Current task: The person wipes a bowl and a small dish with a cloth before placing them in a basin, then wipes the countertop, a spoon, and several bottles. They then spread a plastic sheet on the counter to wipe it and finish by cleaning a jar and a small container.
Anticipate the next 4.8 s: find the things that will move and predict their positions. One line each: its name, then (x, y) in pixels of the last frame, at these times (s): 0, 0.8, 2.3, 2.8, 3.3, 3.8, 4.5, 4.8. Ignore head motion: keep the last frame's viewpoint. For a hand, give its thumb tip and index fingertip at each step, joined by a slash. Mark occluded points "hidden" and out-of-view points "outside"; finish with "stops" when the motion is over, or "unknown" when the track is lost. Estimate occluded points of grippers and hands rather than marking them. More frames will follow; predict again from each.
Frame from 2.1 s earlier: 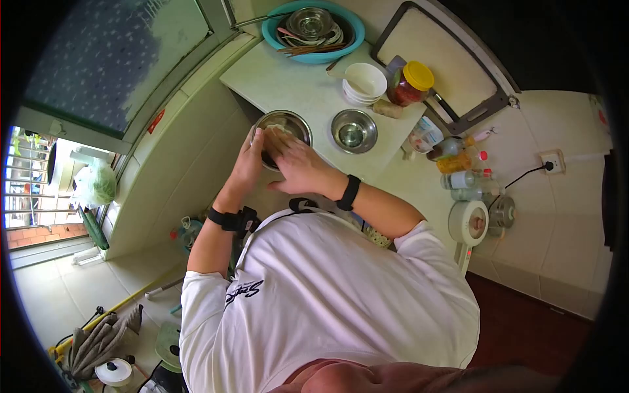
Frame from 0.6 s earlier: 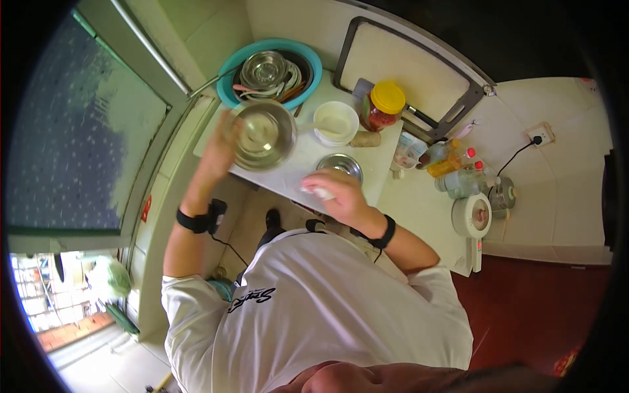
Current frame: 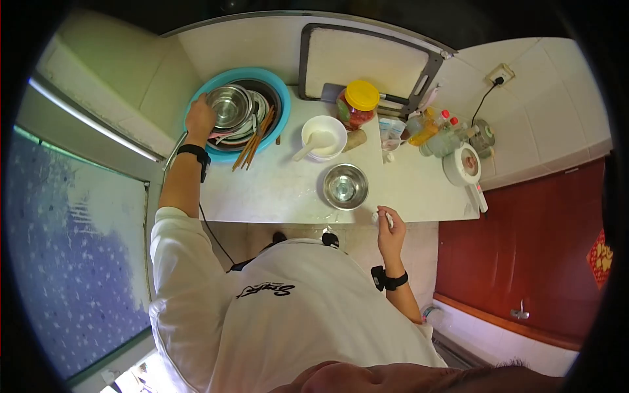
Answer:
small steel bowl: (345, 187) (345, 187) (267, 285) (278, 301) (283, 301) (265, 283) (277, 283) (276, 298)
small white cloth: (379, 217) (377, 213) (334, 234) (278, 311) hidden hidden hidden (288, 316)
left hand: (208, 105)/(205, 95) (211, 99)/(213, 87) (266, 303)/(257, 279) (268, 313)/(256, 303) (270, 317)/(264, 305) (281, 307)/(253, 298) (288, 302)/(269, 287) (277, 320)/(256, 305)
right hand: (381, 212)/(378, 208) (377, 208)/(375, 205) (334, 226)/(318, 226) (303, 316)/(277, 306) (302, 334)/(288, 328) (293, 304)/(283, 303) (304, 285)/(293, 286) (303, 316)/(291, 317)

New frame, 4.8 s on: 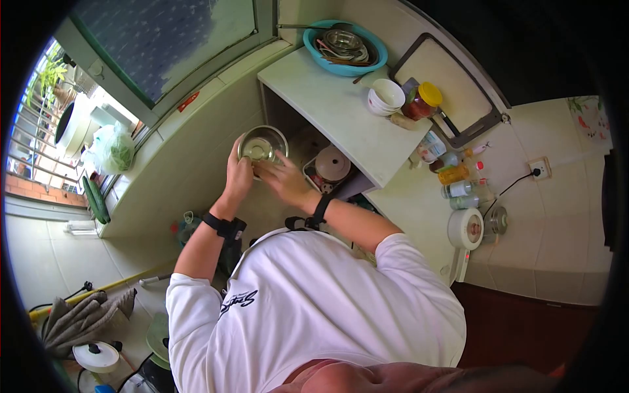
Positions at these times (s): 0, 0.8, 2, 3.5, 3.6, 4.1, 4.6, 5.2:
small steel bowl: (262, 150) (269, 174) (273, 179) (272, 171) (272, 168) (281, 156) (274, 163) (278, 167)
small white cloth: (258, 165) (274, 173) hidden (273, 148) (275, 142) hidden hidden (272, 174)
left hand: (248, 160)/(247, 134) (252, 172)/(260, 154) (260, 166)/(261, 162) (256, 162)/(264, 179) (253, 161)/(260, 179) (292, 184)/(283, 184) (287, 196)/(278, 192) (253, 154)/(271, 161)
right hand: (267, 178)/(259, 168) (282, 201)/(272, 179) (289, 204)/(276, 188) (280, 149)/(273, 134) (282, 144)/(271, 138) (280, 158)/(266, 165) (288, 175)/(273, 186) (272, 204)/(265, 177)

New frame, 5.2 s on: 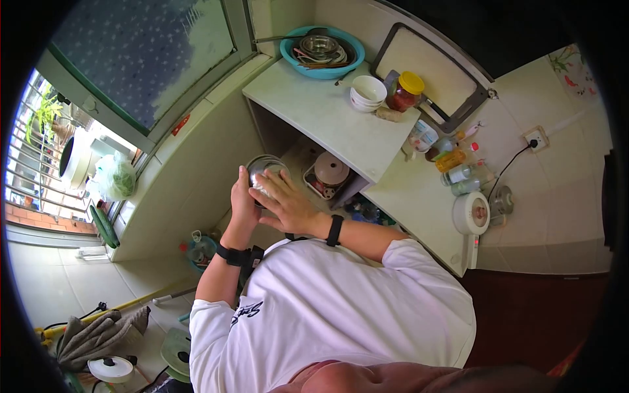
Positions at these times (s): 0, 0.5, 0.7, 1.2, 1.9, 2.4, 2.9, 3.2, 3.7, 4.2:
small steel bowl: (266, 175) (269, 184) (263, 182) (267, 179) (272, 182) (259, 178) (272, 198) (273, 200) (269, 190) (267, 182)
small white cloth: (259, 182) (277, 165) (267, 178) (275, 154) (263, 183) (278, 177) (258, 178) (259, 198) (267, 167) (288, 160)
left hand: (241, 166)/(259, 170) (244, 169)/(261, 178) (238, 167)/(255, 171) (240, 167)/(263, 179) (243, 167)/(269, 173) (230, 167)/(247, 162) (248, 164)/(266, 170) (244, 169)/(267, 176) (239, 168)/(264, 170) (290, 203)/(280, 192)
right hand: (263, 211)/(253, 186) (279, 175)/(273, 156) (274, 186)/(269, 163) (280, 159)/(271, 153) (268, 212)/(254, 200) (272, 208)/(276, 169) (265, 184)/(255, 166) (271, 214)/(255, 202) (267, 184)/(264, 159) (281, 164)/(278, 171)

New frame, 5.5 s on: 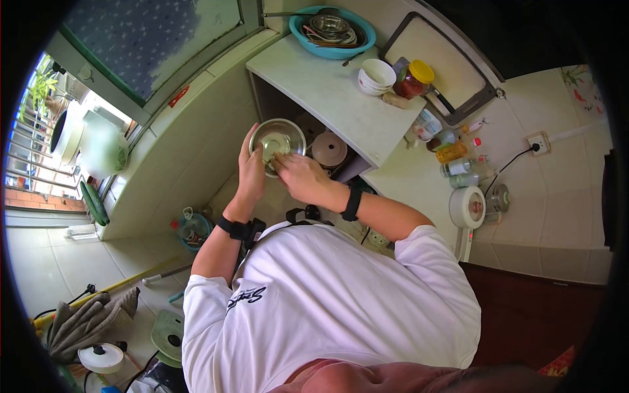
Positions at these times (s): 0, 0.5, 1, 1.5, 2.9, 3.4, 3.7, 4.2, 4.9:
small steel bowl: (277, 146) (277, 159) (258, 137) (271, 183) (271, 163) (280, 166) (279, 167) (276, 160) (282, 153)
small white cloth: (275, 160) (281, 160) (273, 163) (265, 166) (280, 160) (277, 170) (276, 171) (275, 172) (287, 152)
left hand: (259, 143)/(259, 125) (260, 143)/(265, 137) (250, 147)/(233, 123) (258, 174)/(267, 165) (253, 161)/(259, 146) (264, 155)/(269, 148) (268, 157)/(274, 152) (261, 151)/(268, 148) (268, 144)/(274, 140)
right hand: (283, 178)/(275, 161) (295, 177)/(279, 170) (261, 167)/(255, 157) (286, 170)/(275, 169) (285, 186)/(276, 169) (289, 206)/(270, 182) (279, 203)/(267, 164) (279, 204)/(276, 173) (284, 188)/(289, 153)

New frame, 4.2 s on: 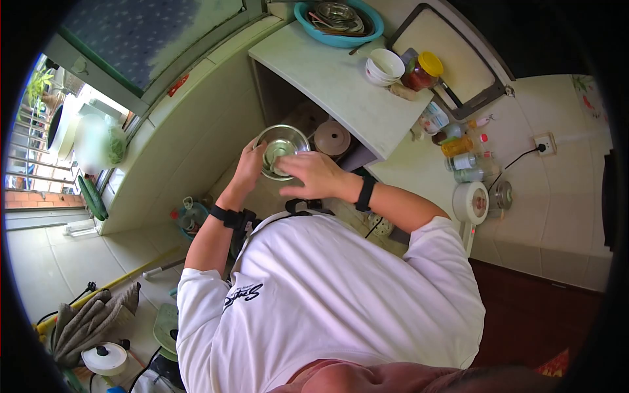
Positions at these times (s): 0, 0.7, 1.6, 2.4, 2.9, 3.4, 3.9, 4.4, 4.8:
small steel bowl: (281, 152) (286, 146) (288, 144) (306, 100) (332, 2) (338, 14) stops
small white cloth: (280, 165) (292, 144) (292, 146) (362, 123) (389, 124) (384, 124) (395, 132) (397, 132) (406, 136)
left hand: (264, 142)/(272, 139) (272, 135)/(278, 130) (274, 132)/(279, 130) (292, 94)/(291, 88) outside (369, 7)/outside (366, 28)/(377, 29) (340, 23)/(341, 21) (375, 75)/(375, 74)
right hand: (284, 198)/(280, 165) (289, 181)/(294, 145) (287, 177)/(295, 137) (357, 120)/(350, 114) (383, 124)/(380, 118) (378, 121)/(379, 118) (389, 130)/(390, 125) (391, 130)/(392, 126) (400, 133)/(400, 129)

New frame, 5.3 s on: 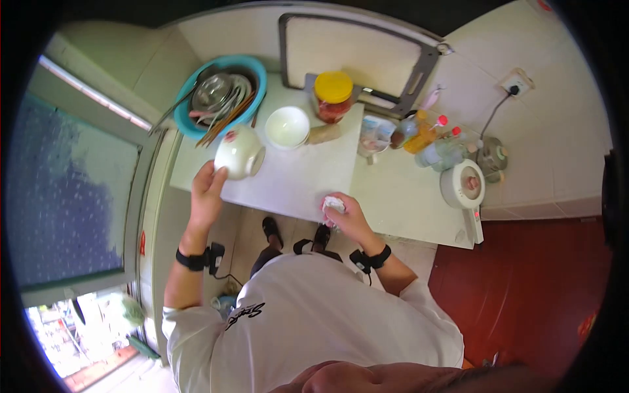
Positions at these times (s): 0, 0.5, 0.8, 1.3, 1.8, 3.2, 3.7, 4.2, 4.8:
small white cloth: (333, 206) hidden hidden hidden hidden (238, 249) (217, 285) hidden hidden
white ceramic bowl with red motif: (240, 152) (219, 241) (201, 292) (191, 297) (212, 285) (221, 274) (225, 273) (231, 270) (246, 272)
left hand: (224, 169)/(229, 163) (215, 261)/(217, 253) (197, 294)/(202, 288) (193, 310)/(193, 301) (226, 310)/(225, 306) (210, 287)/(206, 268) (209, 281)/(206, 266) (213, 274)/(203, 261) (225, 269)/(233, 258)
right hand: (325, 209)/(322, 201) (216, 278)/(202, 272) (192, 292)/(182, 285) (191, 275)/(183, 287) (211, 275)/(200, 283) (230, 237)/(231, 242) (251, 303)/(217, 287) (252, 297)/(235, 284) (264, 274)/(235, 270)

